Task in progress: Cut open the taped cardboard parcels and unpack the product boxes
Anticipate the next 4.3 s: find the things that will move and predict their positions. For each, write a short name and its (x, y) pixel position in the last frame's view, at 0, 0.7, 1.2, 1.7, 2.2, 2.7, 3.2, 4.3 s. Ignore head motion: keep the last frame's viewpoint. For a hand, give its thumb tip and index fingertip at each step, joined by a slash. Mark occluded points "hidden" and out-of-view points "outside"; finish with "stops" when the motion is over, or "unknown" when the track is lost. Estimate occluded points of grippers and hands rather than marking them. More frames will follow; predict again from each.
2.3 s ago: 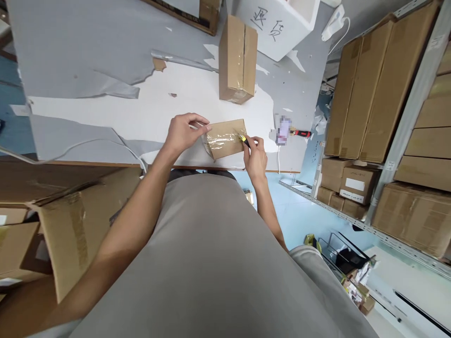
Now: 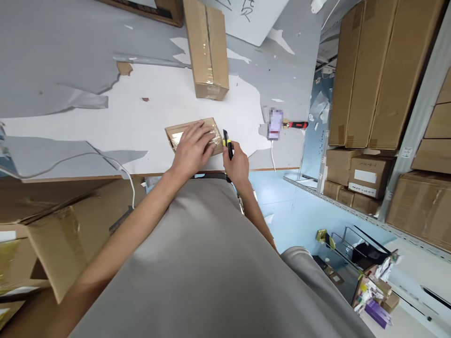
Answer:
small taped cardboard box with white label: (194, 137) (193, 139) (198, 141) (177, 146) (177, 149) (190, 148) (190, 149) (192, 151)
yellow and black utility knife: hidden (221, 140) (228, 158) (222, 155) (217, 152) (191, 153) (181, 153) (246, 145)
left hand: (212, 143)/(217, 136) (216, 146)/(219, 138) (217, 145)/(220, 136) (184, 156)/(186, 146) (152, 161)/(149, 152) (170, 156)/(168, 146) (172, 156)/(171, 146) (169, 155)/(164, 148)

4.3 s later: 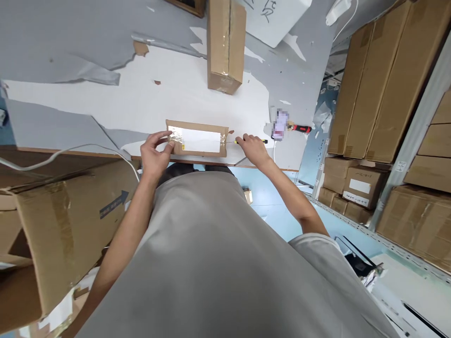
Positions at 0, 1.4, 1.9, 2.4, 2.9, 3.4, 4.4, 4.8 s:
small taped cardboard box with white label: (197, 140) (213, 140) (217, 138) (216, 140) (217, 138) (213, 140) (204, 134) (203, 136)
yellow and black utility knife: (250, 141) (233, 144) (202, 151) (199, 154) (202, 171) (241, 145) (231, 138) (230, 139)
left hand: (174, 141)/(170, 133) (196, 130)/(195, 125) (199, 132)/(198, 127) (198, 132)/(199, 130) (197, 128)/(198, 126) (187, 141)/(191, 126) (222, 146)/(227, 133) (223, 146)/(229, 132)
right hand: (242, 145)/(236, 143) (232, 144)/(230, 137) (201, 153)/(200, 150) (198, 156)/(201, 157) (200, 170)/(200, 167) (237, 144)/(237, 141) (230, 141)/(229, 134) (233, 144)/(229, 145)

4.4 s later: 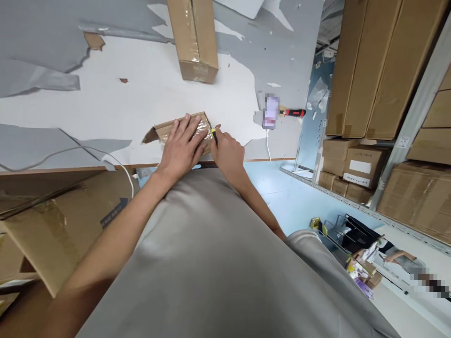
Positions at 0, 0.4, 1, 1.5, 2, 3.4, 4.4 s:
small taped cardboard box with white label: (183, 134) (173, 139) (181, 146) (193, 151) (198, 146) (179, 122) (163, 120)
yellow and black utility knife: (214, 135) (213, 137) (221, 149) (221, 157) (248, 140) (245, 138) (245, 138)
left hand: (206, 145)/(210, 129) (207, 145)/(212, 128) (211, 149)/(218, 136) (211, 149)/(217, 136) (192, 150)/(184, 125) unknown
right hand: (214, 139)/(213, 131) (217, 141)/(214, 142) (222, 154)/(218, 153) (222, 163)/(222, 161) (246, 142)/(250, 137) (221, 125)/(224, 118) (194, 88)/(203, 99)

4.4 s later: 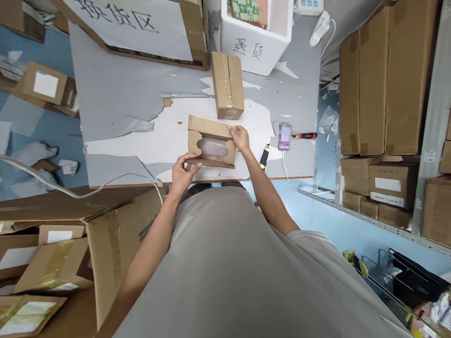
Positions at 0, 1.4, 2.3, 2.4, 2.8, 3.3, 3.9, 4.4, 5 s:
small taped cardboard box with white label: (211, 144) (213, 148) (217, 146) (217, 147) (216, 140) (216, 140) (212, 145) (208, 153) (210, 151)
white packing wrap: (213, 148) (221, 149) (220, 140) (221, 141) (220, 146) (238, 150) (255, 143) (253, 135) (253, 135)
left hand: (201, 164)/(196, 157) (218, 155)/(219, 148) (202, 147)/(200, 143) (202, 146)/(199, 142) (213, 151)/(208, 149) (230, 156)/(223, 151) (210, 160)/(212, 156) (220, 161)/(212, 157) (214, 153)/(211, 153)
right hand: (226, 123)/(232, 130) (223, 165)/(228, 143) (223, 160)/(227, 139) (223, 159)/(227, 138) (222, 153)/(216, 143) (229, 162)/(228, 151) (260, 152)/(258, 140) (239, 154)/(248, 145) (230, 154)/(240, 147)

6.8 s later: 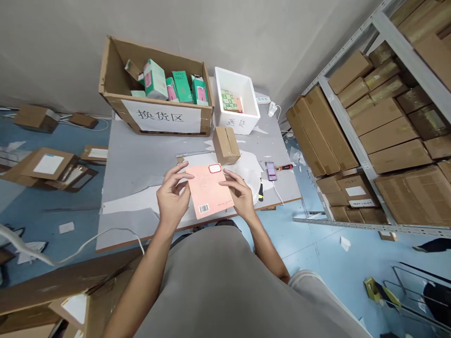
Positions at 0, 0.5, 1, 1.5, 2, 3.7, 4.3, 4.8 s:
white packing wrap: (248, 171) (248, 171) (248, 171) (248, 171) (248, 171) (234, 191) (221, 186) (233, 182)
flat pink product box: (209, 190) (223, 184) (247, 164) (253, 139) hidden hidden hidden hidden
left hand: (193, 181)/(192, 180) (210, 177)/(214, 174) (239, 170)/(227, 158) (253, 146)/(240, 142) (234, 165)/(225, 162) (219, 192)/(212, 191) (206, 190)/(204, 187) (212, 191)/(205, 189)
right hand: (223, 187)/(217, 186) (243, 185)/(240, 176) (259, 172)/(254, 171) (262, 144)/(259, 140) (247, 194)/(247, 172) (226, 204)/(232, 179) (222, 196)/(220, 198) (241, 188)/(236, 191)

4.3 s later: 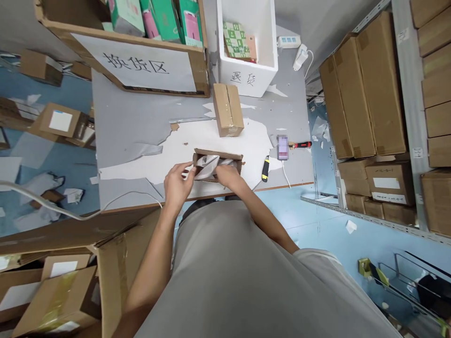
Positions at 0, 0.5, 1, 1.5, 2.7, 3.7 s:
small taped cardboard box with white label: (218, 167) (216, 171) (225, 172) (249, 194) hidden hidden
white packing wrap: (209, 168) (219, 167) (219, 167) (219, 167) hidden hidden
left hand: (194, 168)/(194, 164) (206, 168)/(200, 164) (204, 165)/(201, 163) (242, 185)/(237, 185) (270, 327)/(266, 321) (203, 181)/(203, 176)
right hand: (218, 174)/(215, 177) (241, 167)/(236, 169) (250, 168)/(241, 169) (265, 217)/(257, 214) (268, 308)/(258, 300) (219, 129)/(239, 120)

